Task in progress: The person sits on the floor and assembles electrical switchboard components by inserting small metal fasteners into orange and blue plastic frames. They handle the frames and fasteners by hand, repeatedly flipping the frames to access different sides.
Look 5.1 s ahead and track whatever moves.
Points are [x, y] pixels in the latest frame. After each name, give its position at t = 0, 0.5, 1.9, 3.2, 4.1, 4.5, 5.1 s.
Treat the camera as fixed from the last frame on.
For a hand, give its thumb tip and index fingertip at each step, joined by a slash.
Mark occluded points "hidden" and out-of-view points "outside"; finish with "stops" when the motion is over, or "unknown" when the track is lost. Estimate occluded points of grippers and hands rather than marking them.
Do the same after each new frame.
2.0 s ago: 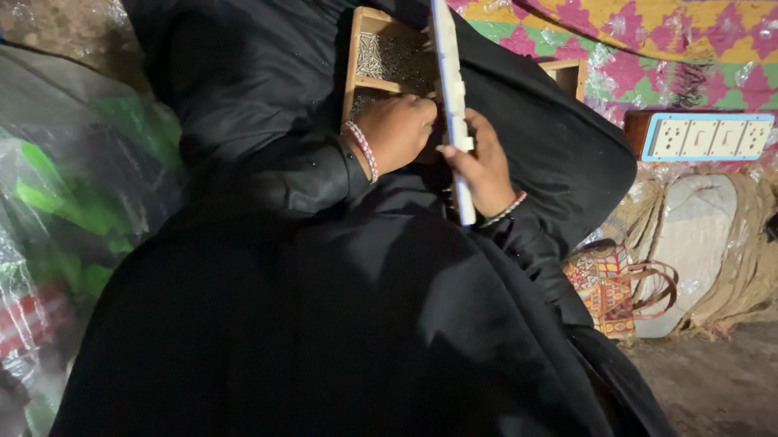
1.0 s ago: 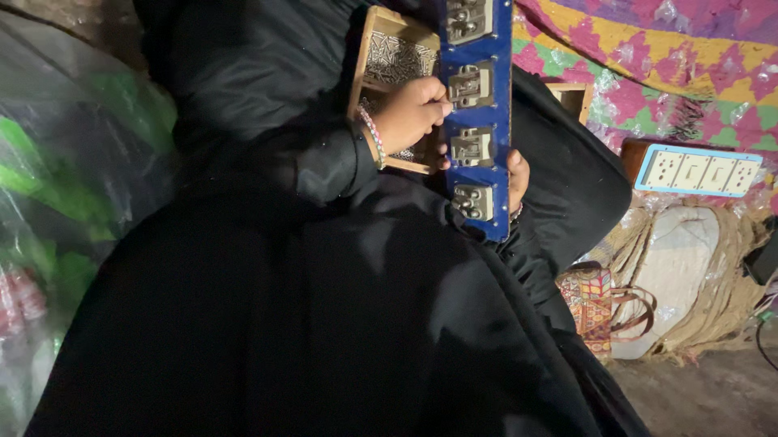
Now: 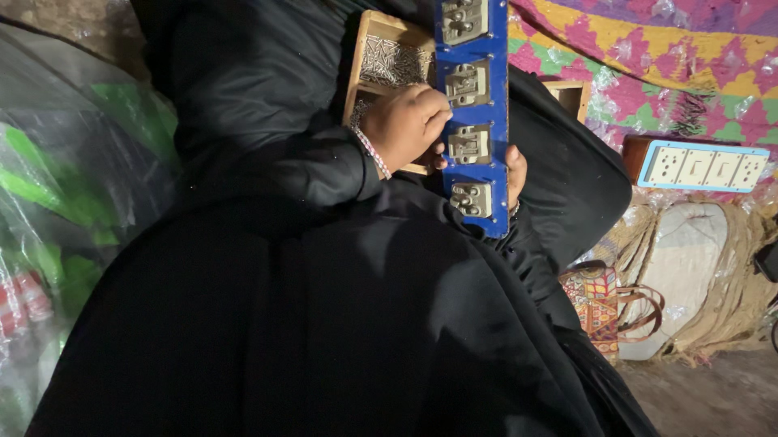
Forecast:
blue switchboard panel with white switches and sockets: [473, 112] [472, 114] [473, 115] [468, 119] [470, 106] [456, 110] [458, 116]
left hand: [449, 114]/[442, 112] [445, 109]/[435, 107] [443, 109]/[435, 98] [427, 89]/[438, 65] [432, 108]/[426, 110] [435, 119]/[434, 115] [425, 128]/[430, 121]
right hand: [517, 145]/[456, 123] [516, 146]/[457, 122] [517, 148]/[458, 120] [511, 155]/[451, 119] [442, 156]/[499, 90] [426, 155]/[490, 89] [469, 162]/[500, 114]

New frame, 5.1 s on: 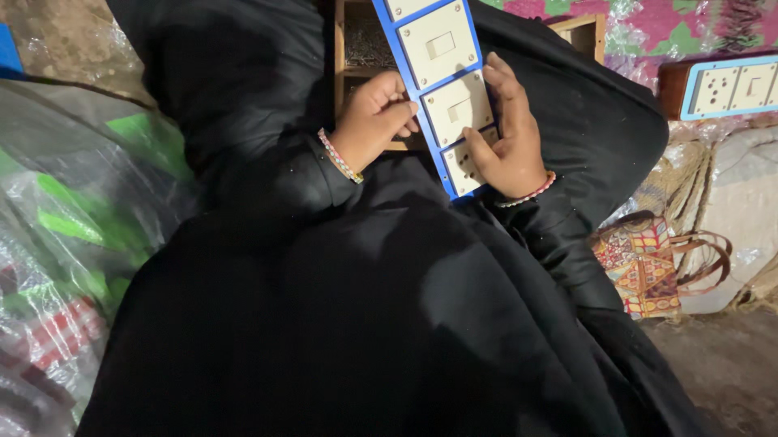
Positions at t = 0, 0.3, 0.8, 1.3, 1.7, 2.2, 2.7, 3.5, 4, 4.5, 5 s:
blue switchboard panel with white switches and sockets: [447, 83] [451, 84] [451, 80] [590, 45] [606, 62] [592, 61] [580, 62] [567, 64] [482, 81] [479, 84] [474, 88]
wooden compartment tray of screws and nuts: [379, 73] [379, 73] [379, 73] [379, 73] [385, 76] [382, 76] [378, 72] [399, 71] stops
left hand: [417, 104]/[422, 96] [424, 109]/[425, 97] [430, 104]/[434, 89] [396, 94]/[400, 92] [449, 127]/[442, 111] [451, 127]/[444, 111] [433, 163]/[433, 149] [458, 110]/[462, 109] [473, 101]/[470, 96] [451, 121]/[456, 101] [457, 107]/[455, 102]
right hand: [471, 129]/[490, 69] [445, 141]/[481, 77] [432, 160]/[457, 94] [535, 124]/[612, 64] [547, 122]/[607, 76] [535, 135]/[581, 110] [528, 140]/[574, 113] [522, 145]/[565, 109] [470, 165]/[493, 120] [464, 166]/[486, 121] [465, 168]/[482, 125]

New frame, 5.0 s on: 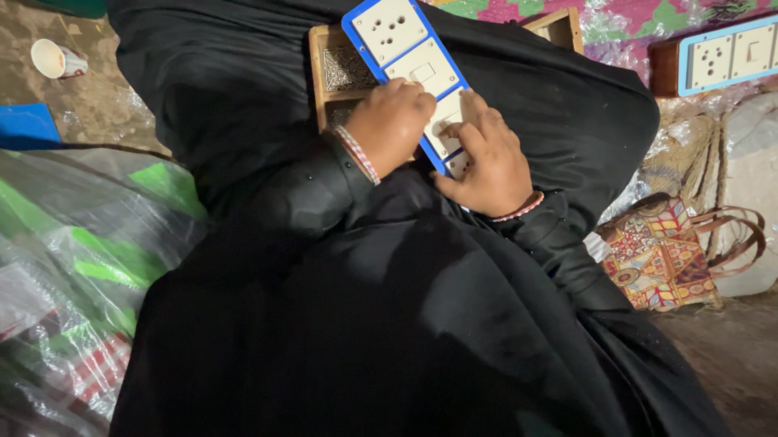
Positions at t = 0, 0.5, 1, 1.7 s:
blue switchboard panel with white switches and sockets: [436, 98] [440, 96] [445, 90] [441, 73]
left hand: [424, 119]/[422, 114] [414, 121]/[411, 111] [424, 111]/[413, 106] [346, 83]/[346, 86]
right hand: [442, 175]/[448, 132] [439, 174]/[452, 118] [436, 168]/[438, 103] [450, 132]/[446, 63]

